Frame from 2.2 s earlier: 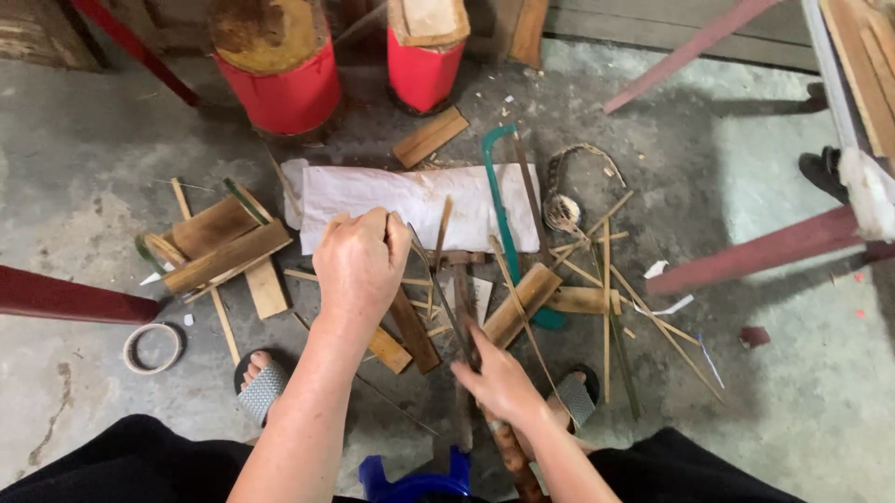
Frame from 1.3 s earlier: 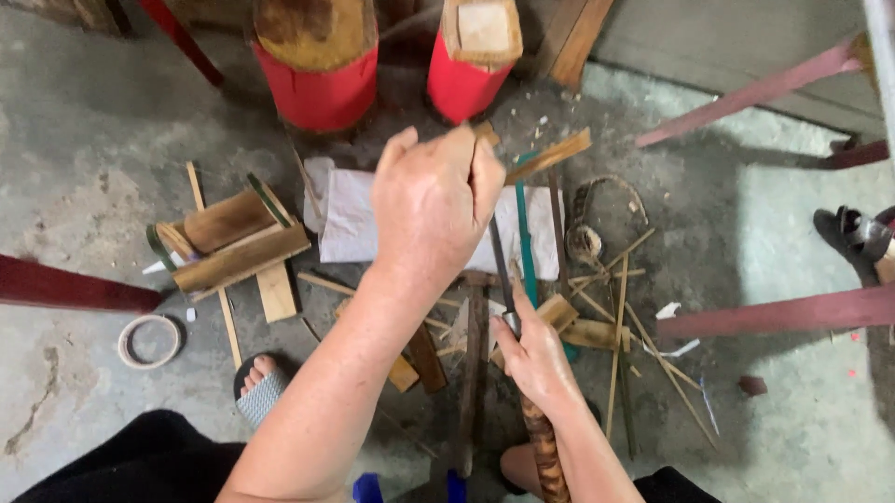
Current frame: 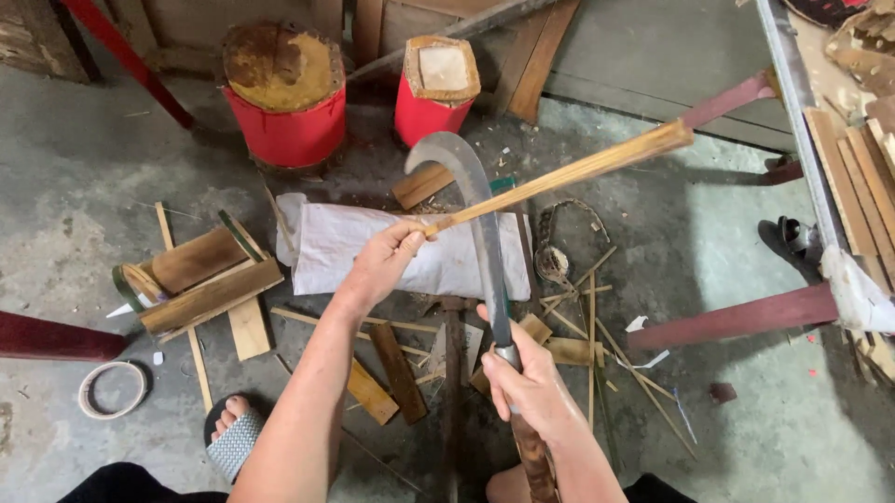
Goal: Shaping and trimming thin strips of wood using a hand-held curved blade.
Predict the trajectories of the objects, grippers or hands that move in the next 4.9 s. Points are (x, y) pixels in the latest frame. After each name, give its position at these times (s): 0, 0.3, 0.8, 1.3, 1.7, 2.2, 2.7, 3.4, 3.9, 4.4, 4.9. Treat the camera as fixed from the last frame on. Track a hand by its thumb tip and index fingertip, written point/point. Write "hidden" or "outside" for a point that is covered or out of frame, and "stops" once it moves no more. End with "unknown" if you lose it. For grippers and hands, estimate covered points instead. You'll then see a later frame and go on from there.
curved billhook knife with wooden handle: (505, 347) (502, 349) (501, 349) (499, 351) (490, 331) (476, 322) (467, 323) stops
long thin bamboo strip: (538, 186) (539, 181) (542, 192) (543, 197) (496, 190) (476, 170) (467, 169) (438, 146) (426, 150) (414, 174) (433, 270)
narrow brown bamboo strip: hidden hidden hidden hidden (489, 182) (425, 172) (378, 191) (314, 194) (320, 202) (313, 225) (344, 221)
left hand: (421, 236)/(436, 244) (435, 240)/(445, 250) (430, 238)/(439, 253) (431, 241)/(440, 257) (435, 228)/(420, 192) (441, 190)/(441, 184) (412, 191)/(412, 193) (361, 193)/(375, 193) (358, 203)/(371, 199) (349, 219)/(360, 214) (377, 230)/(375, 223)
right hand: (486, 355)/(477, 307) (483, 355)/(473, 306) (481, 360)/(470, 314) (484, 361)/(469, 315) (478, 333)/(475, 296) (462, 323)/(470, 287) (453, 319)/(455, 286) (446, 328)/(453, 285) (451, 322)/(456, 280) (448, 327)/(452, 291) (453, 323)/(457, 292)

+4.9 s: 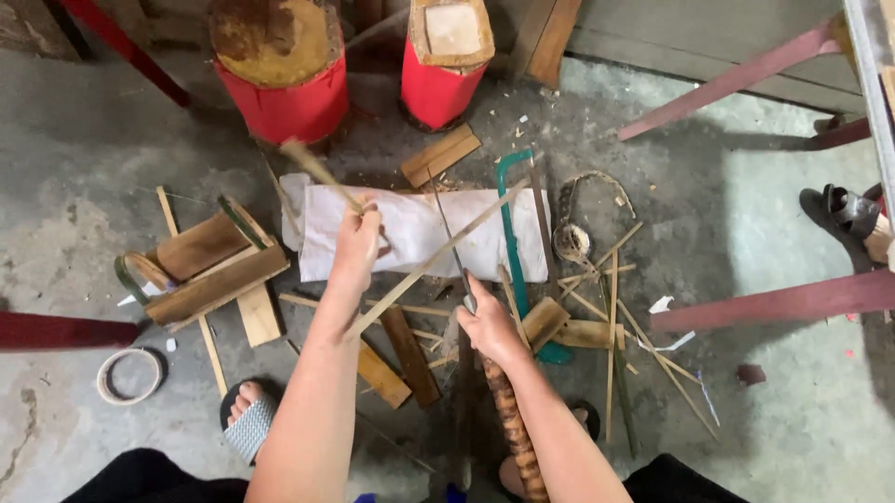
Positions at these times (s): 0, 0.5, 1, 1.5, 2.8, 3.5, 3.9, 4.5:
curved billhook knife with wooden handle: (473, 307) (486, 342) (481, 364) (513, 369) (513, 369) (513, 369) (513, 369) (496, 363)
long thin bamboo strip: (441, 254) (486, 278) (504, 285) (484, 220) (621, 334) (580, 314) (628, 329) (485, 311)
narrow brown bamboo strip: (350, 200) (477, 257) stops
left hand: (379, 214)/(378, 205) (447, 259)/(437, 264) (453, 342)/(439, 286) (399, 336)/(412, 319) (441, 353)/(459, 339) (429, 338)/(449, 319) (497, 339)/(493, 321) (469, 325)/(470, 338)
right hand: (462, 310)/(466, 276) (473, 347)/(476, 303) (466, 370)/(471, 328) (536, 303)/(534, 290) (725, 332)/(740, 305) (709, 320)/(712, 314) (651, 329)/(664, 294) (480, 346)/(499, 317)

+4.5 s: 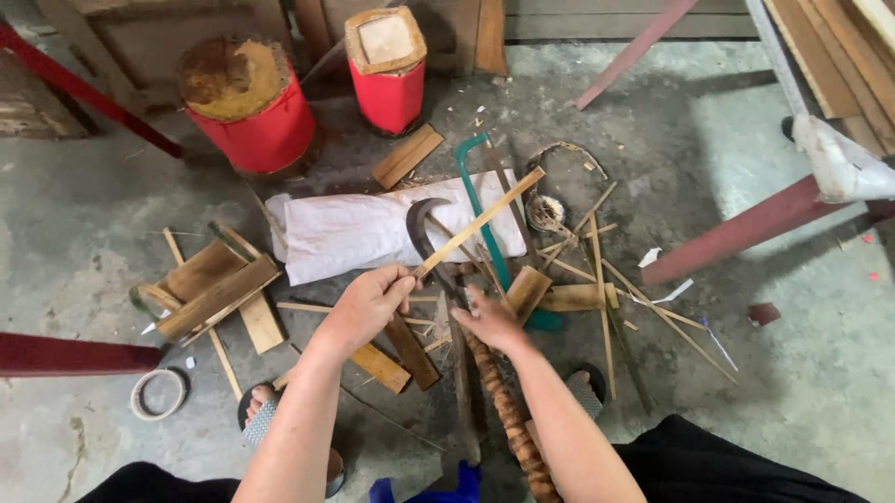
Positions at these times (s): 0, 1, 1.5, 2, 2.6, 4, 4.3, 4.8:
curved billhook knife with wooden handle: (467, 324) (543, 406) (416, 443) (399, 360) (409, 325) (405, 349) (462, 313) (418, 350)
long thin bamboo strip: (427, 265) (410, 179) (267, 320) (351, 251) (368, 262) (338, 284) (316, 294) (330, 286)
left hand: (412, 278)/(419, 293) (388, 189)/(408, 186) (271, 368)/(309, 313) (333, 277)/(350, 288) (365, 283)/(384, 283) (336, 293)/(350, 301) (329, 294)/(345, 304) (341, 287)/(353, 295)
right hand: (450, 311)/(470, 286) (527, 392)/(505, 333) (394, 439)/(401, 360) (372, 339)/(391, 248) (385, 314)/(386, 248) (380, 333)/(381, 267) (436, 298)/(441, 233) (396, 341)/(401, 272)

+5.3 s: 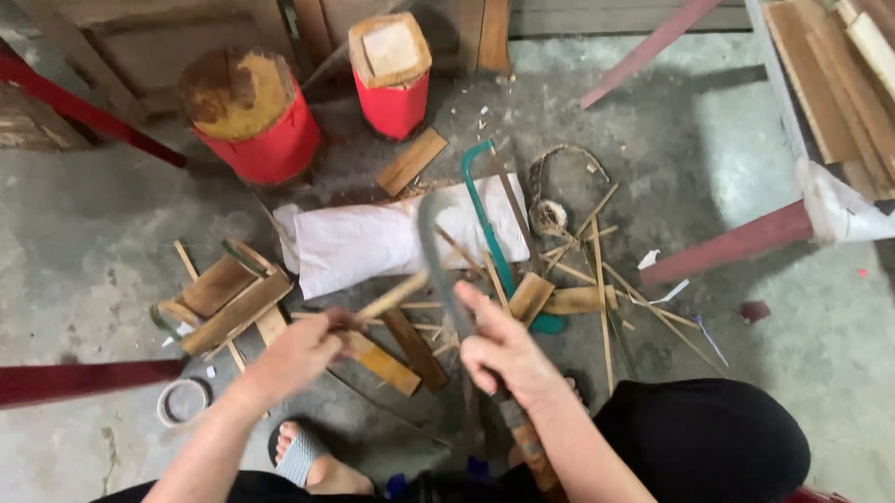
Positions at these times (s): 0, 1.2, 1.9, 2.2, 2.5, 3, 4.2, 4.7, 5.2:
curved billhook knife with wooden handle: (485, 366) (448, 394) (455, 387) (457, 385) (534, 360) (470, 379) (504, 365) (467, 385) (533, 350)
long thin bamboo strip: (329, 331) (363, 339) (370, 336) (373, 335) (330, 337) (349, 344) (346, 363) (347, 352) (341, 355)
left hand: (342, 336)/(360, 331) (386, 334)/(401, 338) (394, 328)/(404, 339) (403, 330)/(419, 336) (367, 321)/(369, 339) (405, 327)/(405, 331) (400, 323)/(412, 347) (404, 319)/(409, 344) (393, 323)/(407, 338)
right hand: (466, 351)/(461, 284) (424, 384)/(428, 307) (433, 374)/(433, 306) (438, 379)/(449, 297) (513, 325)/(528, 262) (441, 371)/(477, 283) (477, 339)/(480, 280) (439, 375)/(474, 287) (507, 324)/(514, 266)

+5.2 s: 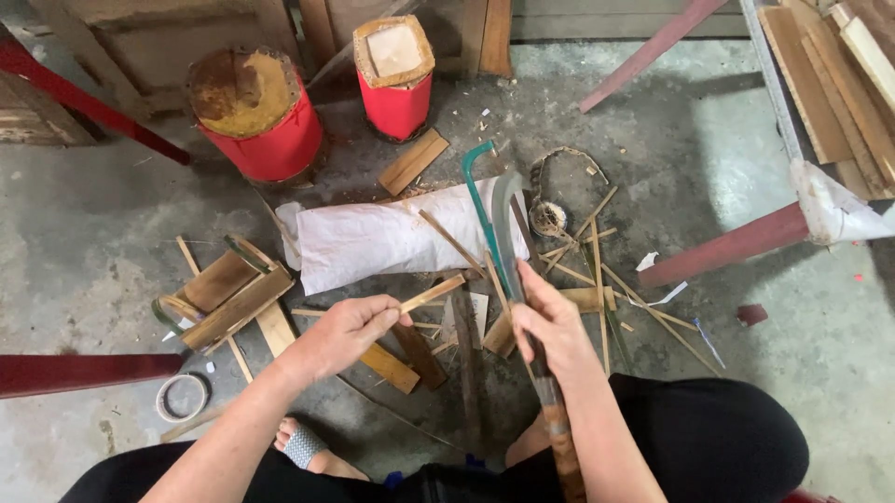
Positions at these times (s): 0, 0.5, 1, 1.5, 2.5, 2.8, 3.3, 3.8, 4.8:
curved billhook knife with wooden handle: (533, 342) (518, 352) (524, 354) (478, 369) (459, 361) (486, 347) (452, 378) (497, 350) (494, 356)
long thin bamboo strip: (343, 342) (340, 342) (394, 313) (392, 312) (360, 313) (358, 321) (356, 327) (336, 330) (397, 312)
left hand: (395, 313)/(407, 328) (396, 314)/(402, 324) (414, 339)/(402, 306) (401, 312)/(406, 323) (368, 311)/(382, 316) (370, 313)/(383, 318) (392, 312)/(401, 315) (375, 316)/(385, 327) (391, 316)/(393, 319)
right hand: (507, 315)/(516, 258) (483, 333)/(499, 263) (500, 328)/(492, 274) (457, 353)/(473, 273) (441, 346)/(454, 281) (461, 335)/(476, 261) (423, 367)/(439, 289) (470, 323)/(488, 261) (471, 335)/(473, 270)

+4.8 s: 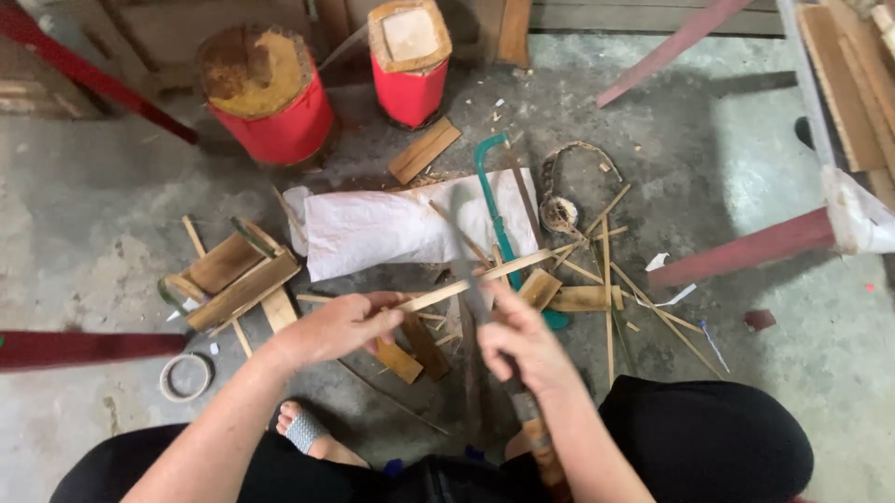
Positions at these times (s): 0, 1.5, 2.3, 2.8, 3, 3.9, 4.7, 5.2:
curved billhook knife with wooden handle: (503, 356) (474, 370) (454, 373) (457, 372) (480, 347) (500, 349) (460, 361) (459, 359)
long thin bamboo strip: (406, 307) (408, 306) (427, 293) (421, 288) (418, 287) (452, 297) (408, 294) (415, 297)
left hand: (400, 312)/(401, 314) (386, 321)/(385, 339) (384, 324)/(382, 332) (387, 307)/(385, 323) (384, 304)/(383, 323) (402, 320)/(403, 316) (386, 310)/(398, 314) (392, 318)/(377, 340)
right hand: (480, 334)/(484, 268) (447, 353)/(457, 275) (427, 370)/(442, 295) (442, 357)/(455, 285) (457, 338)/(470, 261) (479, 323)/(475, 275) (431, 349)/(440, 272) (443, 357)/(438, 292)

